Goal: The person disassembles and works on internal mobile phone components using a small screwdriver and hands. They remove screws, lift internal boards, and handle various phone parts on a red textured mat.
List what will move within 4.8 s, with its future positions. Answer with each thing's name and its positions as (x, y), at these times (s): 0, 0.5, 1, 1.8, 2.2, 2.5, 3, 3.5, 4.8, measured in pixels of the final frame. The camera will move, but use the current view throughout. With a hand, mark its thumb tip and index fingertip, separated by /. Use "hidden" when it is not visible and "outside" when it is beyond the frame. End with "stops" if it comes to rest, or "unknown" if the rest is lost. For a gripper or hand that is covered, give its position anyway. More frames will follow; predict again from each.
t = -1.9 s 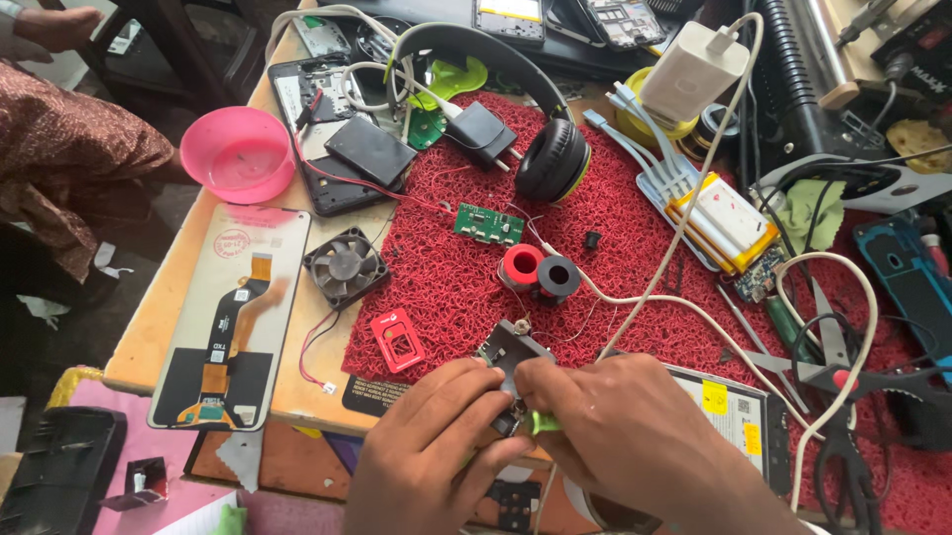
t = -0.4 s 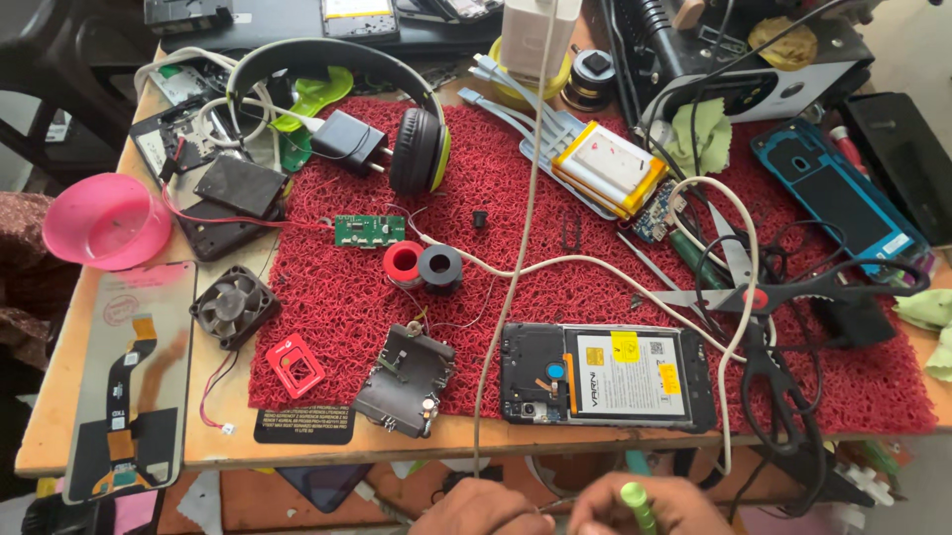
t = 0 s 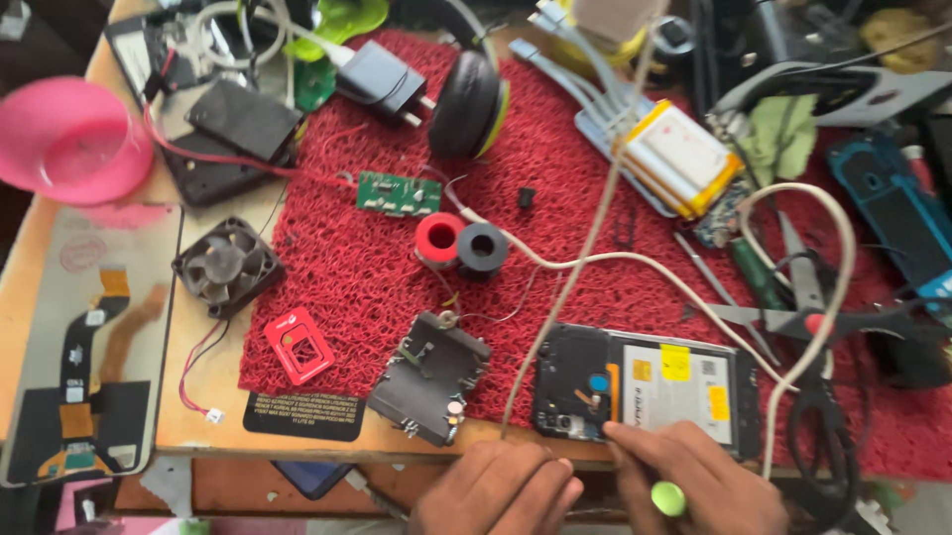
small green screwdriver: (666, 498) (678, 513) (675, 515) (677, 517) (676, 511) (649, 456) (726, 409) (710, 400) (797, 511)
left hand: (578, 472)/(558, 466) (570, 476)/(552, 464) (572, 477)/(551, 467) (568, 481)/(549, 467) (568, 480)/(546, 468) (565, 480)/(544, 469) (564, 484)/(545, 472) (563, 482)/(546, 473) (595, 510)/(596, 488)
right hand: (615, 449)/(612, 421) (623, 451)/(620, 427) (620, 452)/(617, 426) (621, 450)/(621, 431) (608, 453)/(616, 430) (628, 451)/(630, 418) (746, 412)/(789, 331) (733, 403)/(769, 335) (819, 512)/(893, 453)

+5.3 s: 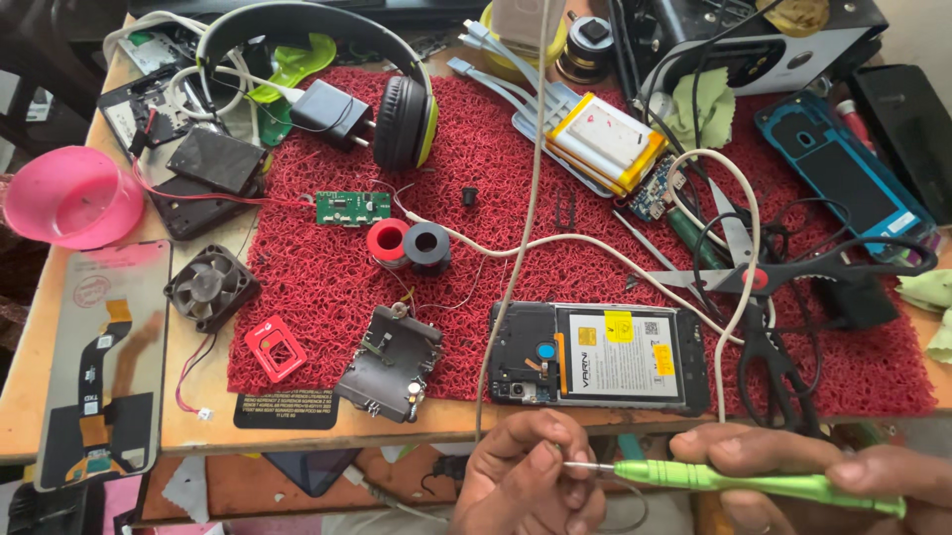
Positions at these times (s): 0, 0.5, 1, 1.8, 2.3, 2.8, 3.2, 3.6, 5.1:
small green screwdriver: (735, 483) (737, 476) (719, 454) (698, 393) (662, 375) (661, 374) (657, 374) (656, 376) hidden
left hand: (542, 455)/(557, 436) (550, 461)/(565, 437) (552, 444)/(574, 425) (530, 441)/(515, 417) (517, 416)/(504, 388) (512, 411)/(503, 384) (512, 411)/(504, 382) (514, 408)/(504, 382) (526, 419)/(526, 387)
right hand: (746, 492)/(745, 448) (773, 504)/(831, 470) (748, 461)/(814, 438) (723, 397)/(765, 360) (679, 364)/(716, 338) (676, 365)/(712, 337) (675, 367)/(711, 337) (669, 365)/(710, 340) (547, 421)/(589, 386)

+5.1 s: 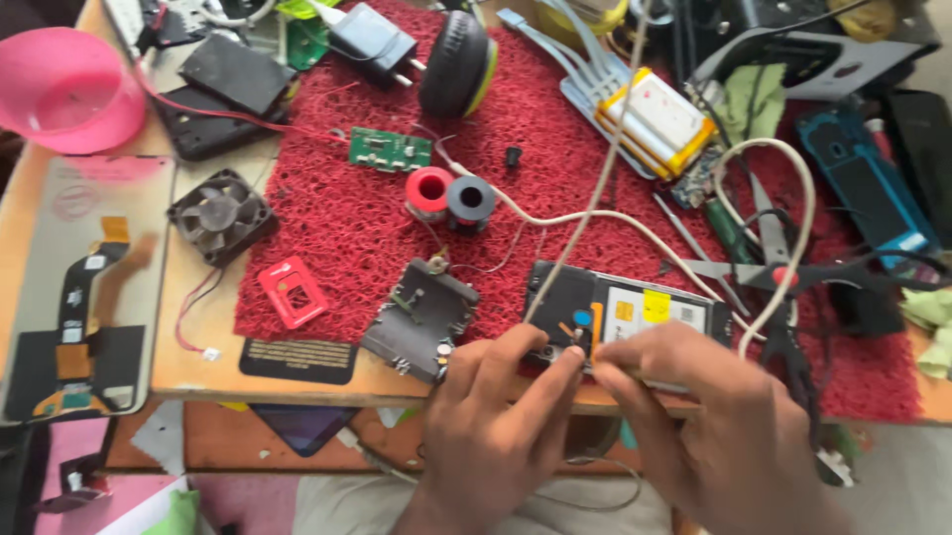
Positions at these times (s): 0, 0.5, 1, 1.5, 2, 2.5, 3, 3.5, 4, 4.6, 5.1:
small green screwdriver: hidden (660, 354) (659, 351) (658, 349) (643, 364) (639, 374) (663, 315) (556, 306) (540, 310) (695, 326) (660, 317)
left hand: (567, 384)/(576, 350) (571, 385)/(578, 354) (570, 387)/(577, 356) (572, 387)/(580, 356) (570, 385)/(574, 355) (568, 385)/(573, 354) (512, 433)/(499, 410) (439, 380)/(411, 345) (438, 380)/(409, 346) (475, 408)/(450, 381) (534, 406)/(520, 367)
right hand: (606, 383)/(667, 347) (612, 366)/(691, 319) (630, 419)/(650, 376) (614, 366)/(679, 314) (620, 394)/(677, 337) (614, 384)/(677, 357) (628, 331)/(707, 249) (532, 322)/(596, 261) (518, 323)/(578, 271) (660, 325)/(707, 295) (627, 330)/(709, 274)

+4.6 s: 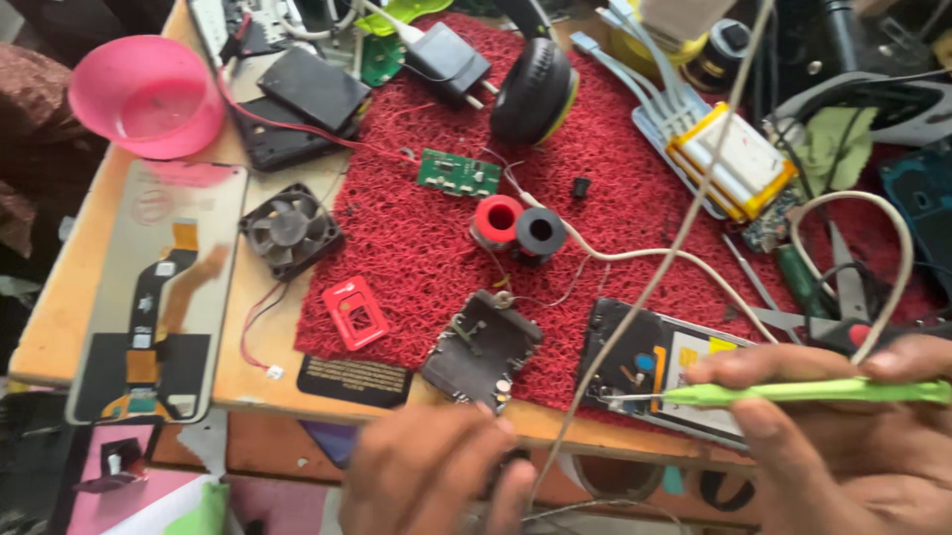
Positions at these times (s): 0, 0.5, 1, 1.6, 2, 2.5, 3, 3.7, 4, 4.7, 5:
small green screwdriver: (785, 392) (748, 380) (923, 387) outside outside (939, 422) (937, 424) (945, 416) (941, 425) (914, 422) (922, 417)
left hand: (531, 453)/(510, 423) (589, 453)/(578, 410) (592, 452)/(586, 416) (774, 486)/(813, 435) (773, 477)/(811, 433) (773, 477)/(808, 432) (767, 482)/(803, 430) (767, 486)/(801, 433) stops
right hand: (742, 385)/(803, 361) (706, 388)/(811, 340) (855, 387)/(893, 351) (930, 442)/outside (911, 438)/outside (875, 423)/outside (864, 421)/outside (866, 407)/outside (855, 424)/outside (866, 433)/outside (881, 439)/outside

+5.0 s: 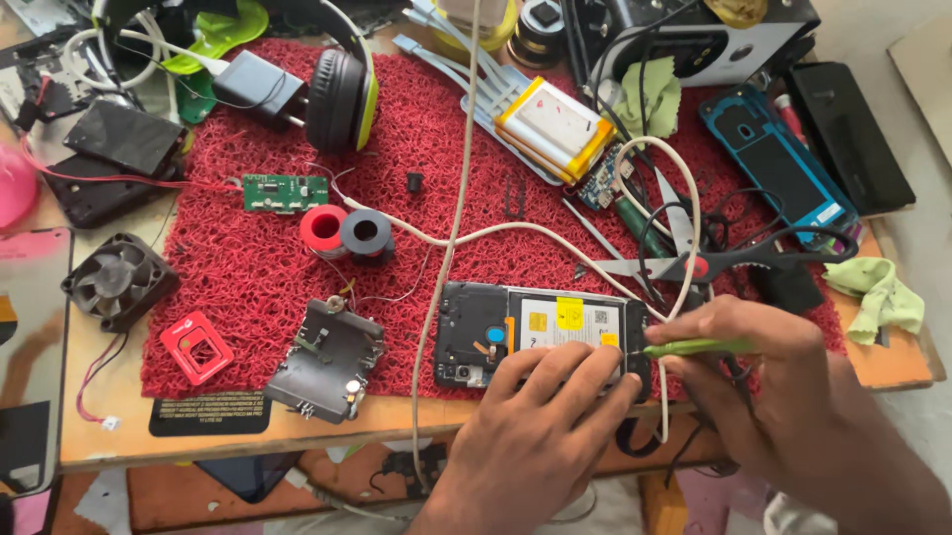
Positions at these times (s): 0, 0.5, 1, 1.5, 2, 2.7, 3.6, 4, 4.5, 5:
small green screwdriver: (693, 346) (735, 332) (706, 348) (720, 343) (723, 347) (667, 341) (353, 343) (345, 347) (320, 341) (420, 308)
left hand: (598, 439)/(622, 383) (601, 443)/(624, 386) (583, 438)/(601, 394) (590, 432)/(605, 387) (589, 434)/(608, 390) (431, 474)/(410, 437) (320, 434)/(188, 342) (318, 438)/(195, 343) (292, 436)/(161, 350) (267, 367)/(239, 305)
right hand: (676, 372)/(731, 322) (684, 355)/(736, 315) (695, 359)/(692, 347) (701, 355)/(701, 352) (705, 355)/(707, 359) (665, 319)/(672, 305) (338, 362)/(385, 307) (330, 365)/(374, 313) (304, 356)/(350, 309) (401, 315)/(457, 283)

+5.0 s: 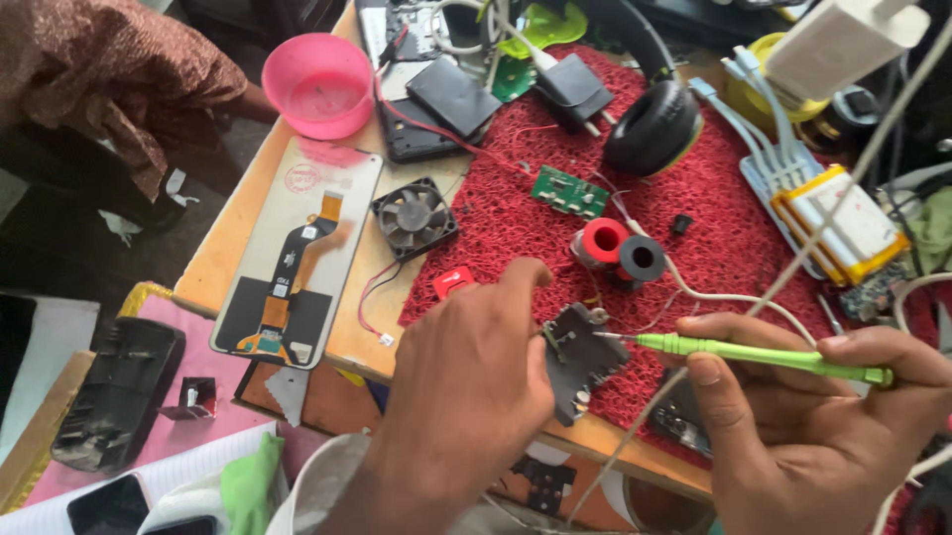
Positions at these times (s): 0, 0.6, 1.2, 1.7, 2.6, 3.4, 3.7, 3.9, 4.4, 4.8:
small green screwdriver: (747, 354) (816, 418) outside outside outside outside outside outside outside outside
left hand: (538, 341)/(532, 277) (548, 312)/(537, 253) outside outside (950, 489)/outside outside (913, 495)/(947, 450) (874, 491)/(937, 459) (837, 504)/(914, 462) (834, 500)/(901, 455)
right hand: (710, 350)/(819, 348) (774, 409)/(913, 413) outside outside outside outside outside outside outside outside

